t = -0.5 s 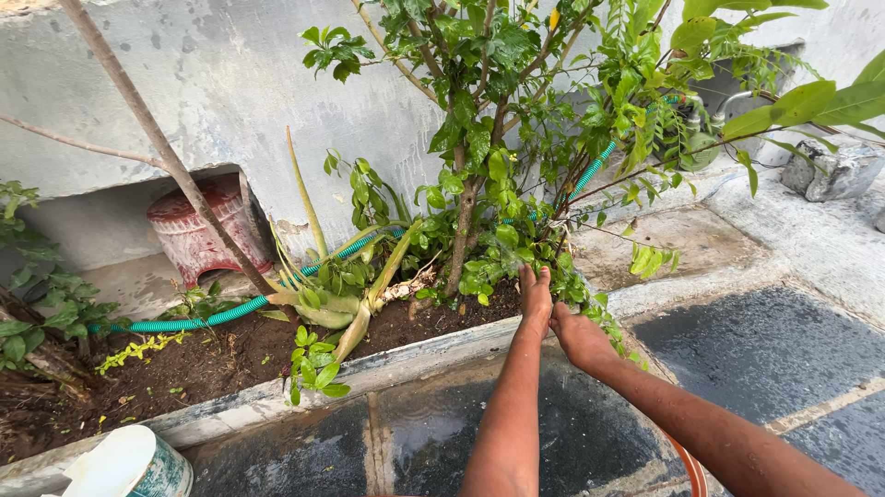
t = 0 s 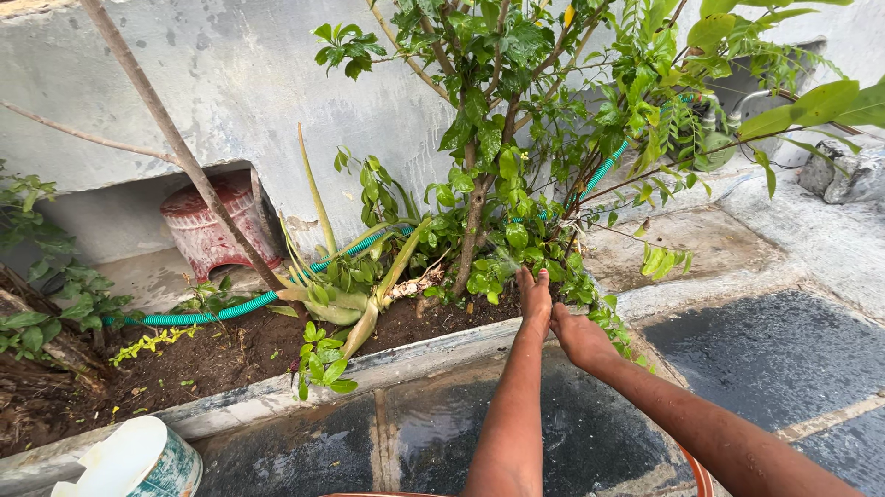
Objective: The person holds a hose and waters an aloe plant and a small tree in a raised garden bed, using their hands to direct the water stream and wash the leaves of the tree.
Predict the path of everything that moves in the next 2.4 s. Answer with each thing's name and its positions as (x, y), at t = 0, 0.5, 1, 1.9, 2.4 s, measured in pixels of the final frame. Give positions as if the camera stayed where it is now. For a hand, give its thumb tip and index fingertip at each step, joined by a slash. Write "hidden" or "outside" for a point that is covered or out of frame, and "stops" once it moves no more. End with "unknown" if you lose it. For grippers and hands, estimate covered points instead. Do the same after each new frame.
orange garden hose: (697, 471) (700, 473) (716, 469) (717, 478) (713, 491)
left hand: (542, 270)/(522, 266) (557, 268)/(543, 263) (537, 264)/(530, 265) (562, 279)/(551, 272) (568, 288)/(555, 279)
right hand: (552, 321)/(561, 320) (562, 319)/(571, 318) (598, 309)/(608, 308) (598, 311)/(609, 309) (576, 316)/(586, 317)

